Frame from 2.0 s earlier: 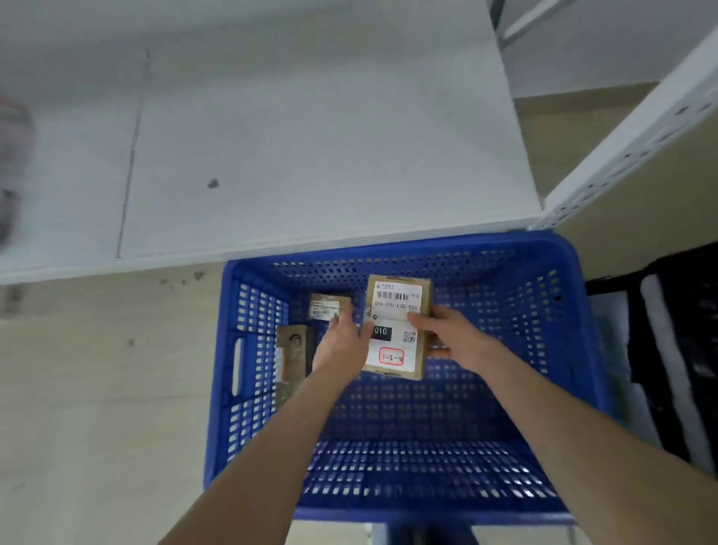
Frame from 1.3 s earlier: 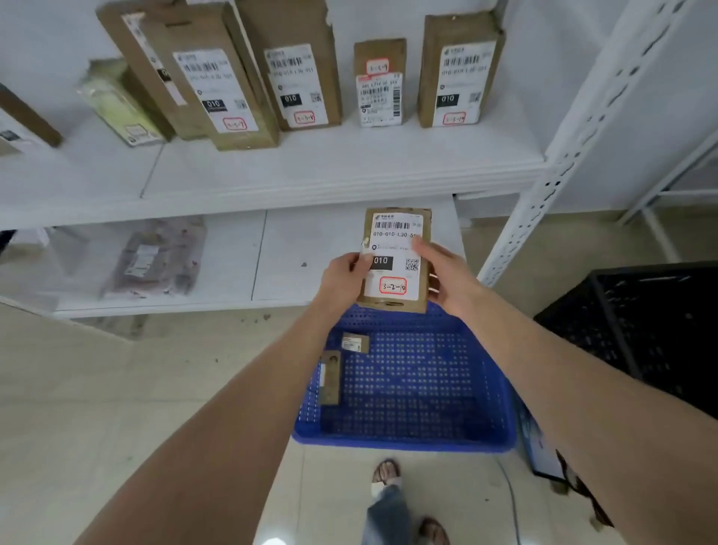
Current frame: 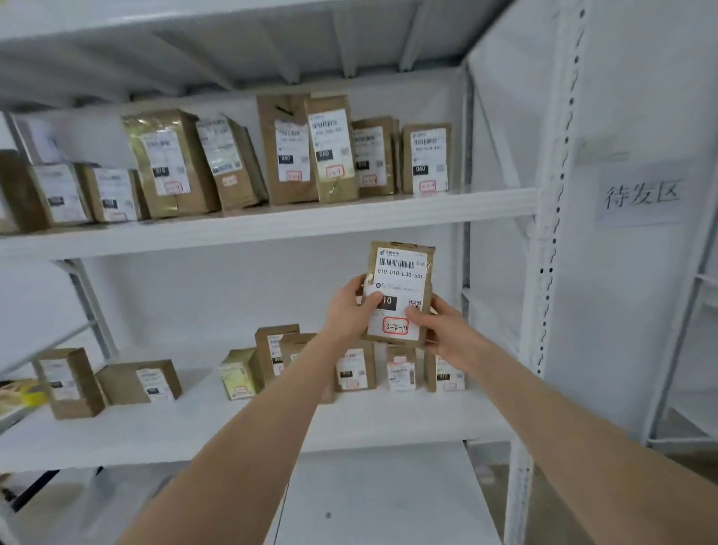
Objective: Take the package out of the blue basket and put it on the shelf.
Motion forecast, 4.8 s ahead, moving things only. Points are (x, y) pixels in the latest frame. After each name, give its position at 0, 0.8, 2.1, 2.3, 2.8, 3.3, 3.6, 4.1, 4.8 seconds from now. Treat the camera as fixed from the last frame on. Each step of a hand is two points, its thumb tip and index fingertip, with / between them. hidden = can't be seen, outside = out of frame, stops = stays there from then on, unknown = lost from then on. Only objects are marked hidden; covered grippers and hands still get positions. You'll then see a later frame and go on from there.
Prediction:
flat brown cardboard package with 010 label: (398, 292) (483, 135) (482, 149) stops
left hand: (377, 293)/(371, 277) (454, 136)/(457, 129) (468, 127)/(482, 99) (465, 122)/(476, 108) (463, 125)/(473, 113) (462, 127)/(471, 115) (459, 129)/(470, 115) (461, 127)/(471, 107) (451, 126)/(460, 108)
right hand: (402, 313)/(407, 294) (490, 153)/(494, 136) (486, 172)/(491, 146) (482, 172)/(490, 147) (478, 171)/(487, 150) (472, 171)/(482, 154) (471, 174)/(481, 156) (480, 166)/(483, 165) (483, 169)/(485, 160)

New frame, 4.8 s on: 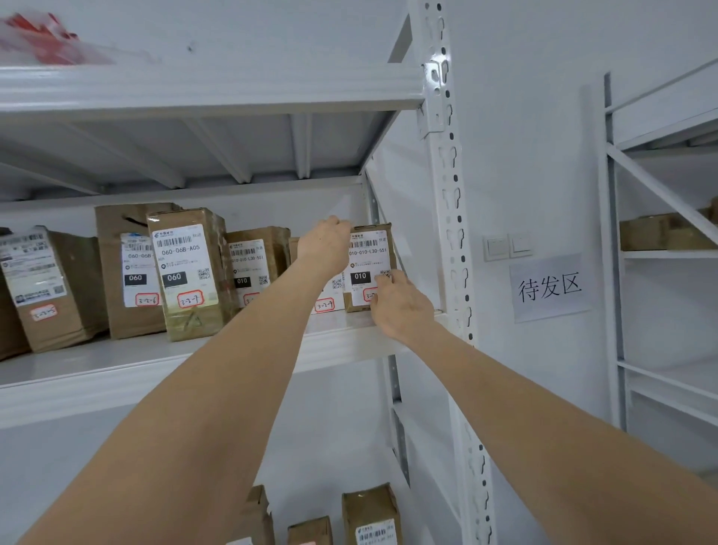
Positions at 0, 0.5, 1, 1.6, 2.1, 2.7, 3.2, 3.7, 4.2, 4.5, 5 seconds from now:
left hand: (336, 242)/(345, 221) (294, 287)/(301, 263) (259, 404)/(274, 380) outside outside outside outside outside outside outside outside
right hand: (376, 291)/(379, 279) (340, 313)/(342, 292) (306, 410)/(302, 376) outside outside outside outside outside outside outside outside

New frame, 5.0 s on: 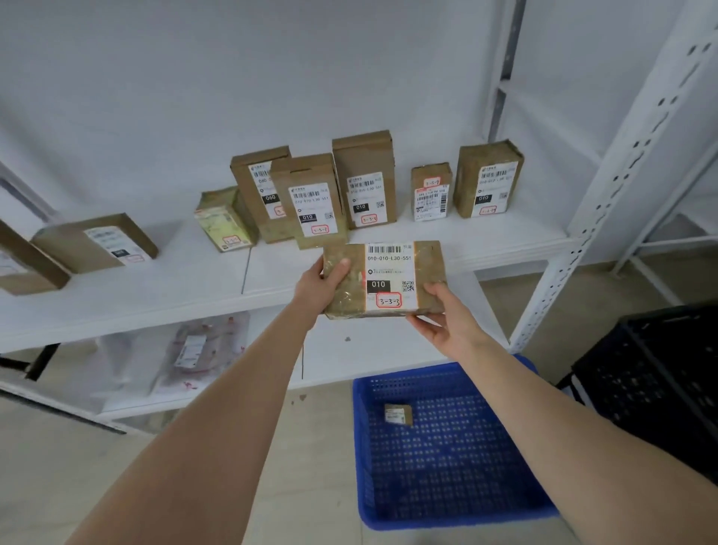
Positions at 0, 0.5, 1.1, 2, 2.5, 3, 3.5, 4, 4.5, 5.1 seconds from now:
wide taped package with orange-edged label: (385, 279) (345, 259) (235, 261) (182, 267) (180, 271) (173, 271) (178, 260) (182, 251) (183, 247) (175, 248)
left hand: (347, 257)/(341, 259) (285, 238)/(274, 236) (157, 241)/(155, 239) (114, 262)/(115, 245) (122, 270)/(126, 248) (123, 271)/(136, 246) (127, 262)/(143, 238) (129, 256)/(143, 230) (132, 255)/(144, 226) (172, 248)/(188, 224)
right hand: (419, 287)/(420, 291) (381, 272)/(384, 274) (254, 267)/(263, 256) (190, 276)/(189, 266) (186, 284)/(208, 257) (167, 280)/(156, 249) (170, 268)/(160, 240) (169, 257)/(161, 229) (169, 257)/(159, 225) (218, 267)/(211, 225)

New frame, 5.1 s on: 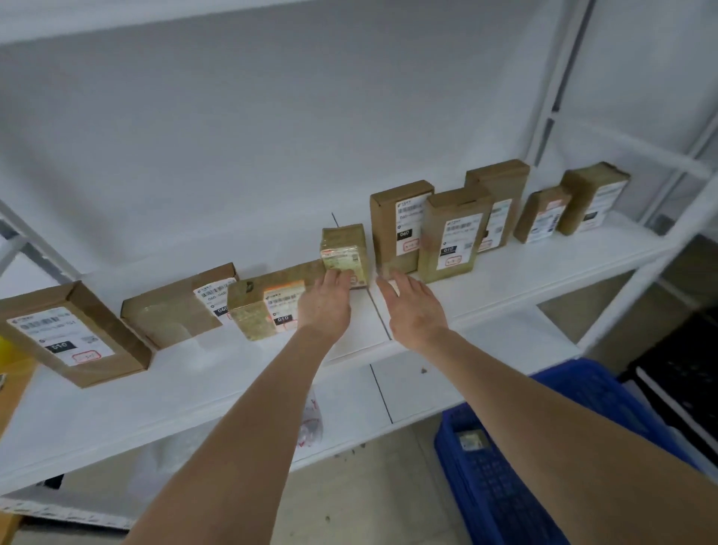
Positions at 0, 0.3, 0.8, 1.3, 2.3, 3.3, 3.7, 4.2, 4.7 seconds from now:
small brown box with barcode label: (472, 440) (472, 440) (472, 440) (472, 440) (535, 429) (699, 316) (691, 308) (518, 320) (428, 321)
left hand: (337, 300)/(345, 271) (453, 313)/(461, 285) (563, 383)/(554, 362) (505, 452)/(491, 439) (524, 427)/(516, 429) (680, 311)/(674, 306) (661, 306)/(637, 296) (492, 305)/(479, 293) (409, 323)/(393, 299)
right hand: (395, 314)/(380, 269) (507, 325)/(498, 280) (607, 391)/(590, 354) (530, 450)/(523, 430) (551, 428)/(548, 428) outside/(713, 303) outside (542, 317)/(530, 297) (449, 319)/(443, 298)

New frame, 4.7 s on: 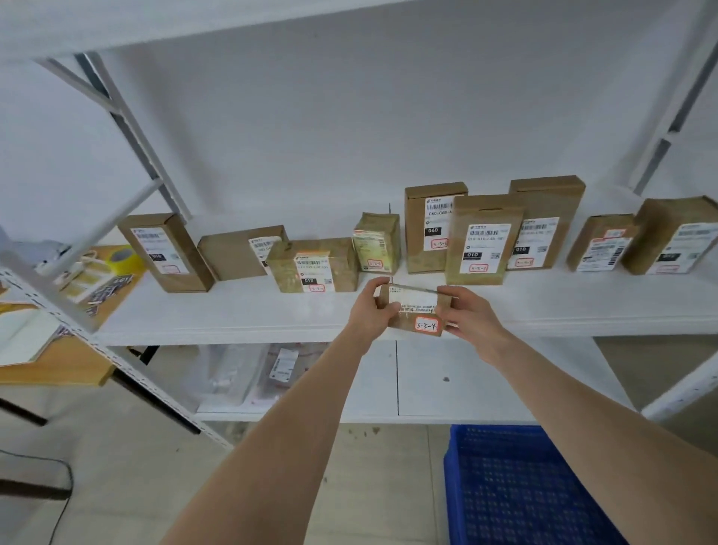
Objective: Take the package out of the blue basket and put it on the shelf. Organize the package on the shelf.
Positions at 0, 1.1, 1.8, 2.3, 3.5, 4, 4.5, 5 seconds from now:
small brown box with barcode label: (414, 309) (378, 293) (377, 269) (377, 260) (347, 263) (347, 263) hidden hidden
left hand: (396, 305)/(390, 282) (354, 326)/(377, 288) (357, 303)/(379, 266) (361, 292)/(380, 259) (313, 252)/(329, 219) (221, 113)/(238, 91) outside outside
right hand: (434, 313)/(435, 292) (412, 332)/(395, 290) (407, 304)/(398, 268) (404, 297)/(398, 261) (375, 253)/(361, 211) (283, 124)/(246, 84) outside outside

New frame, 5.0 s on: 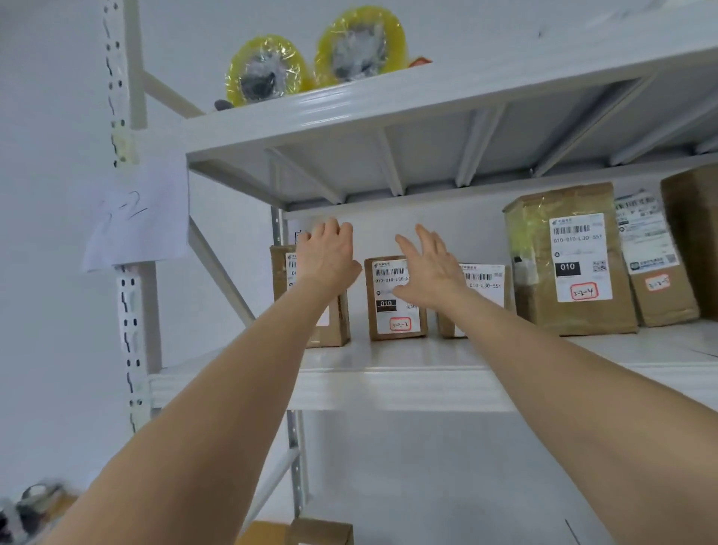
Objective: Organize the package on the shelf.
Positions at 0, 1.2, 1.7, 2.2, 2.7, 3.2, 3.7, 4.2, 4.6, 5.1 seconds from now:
small brown box with 010 label marked 3-2-2: (395, 297) (374, 301) (368, 302) stops
small brown box with 010 label marked 3-2-3: (480, 294) (480, 294) (480, 294) (472, 304) (473, 302) (456, 305) (457, 299) stops
tall yellow-taped box marked 3-2-4: (570, 261) (570, 261) (570, 261) (570, 261) (570, 261) (538, 264) (524, 265) (519, 266) stops
left hand: (353, 256)/(345, 229) (335, 254)/(319, 238) (416, 236)/(414, 212) (504, 285)/(483, 260) (498, 281)/(474, 261) (484, 283)/(458, 263) (501, 267)/(482, 264) (518, 263)/(485, 267) (504, 259)/(475, 259) (483, 280)/(468, 279)
right hand: (396, 288)/(400, 232) (340, 266)/(363, 251) (446, 251)/(452, 222) (546, 264)/(612, 206) (508, 230)/(536, 172) (496, 222)/(521, 190) (503, 238)/(561, 202) (520, 245)/(553, 258) (528, 256)/(549, 266) (536, 299)/(542, 292)

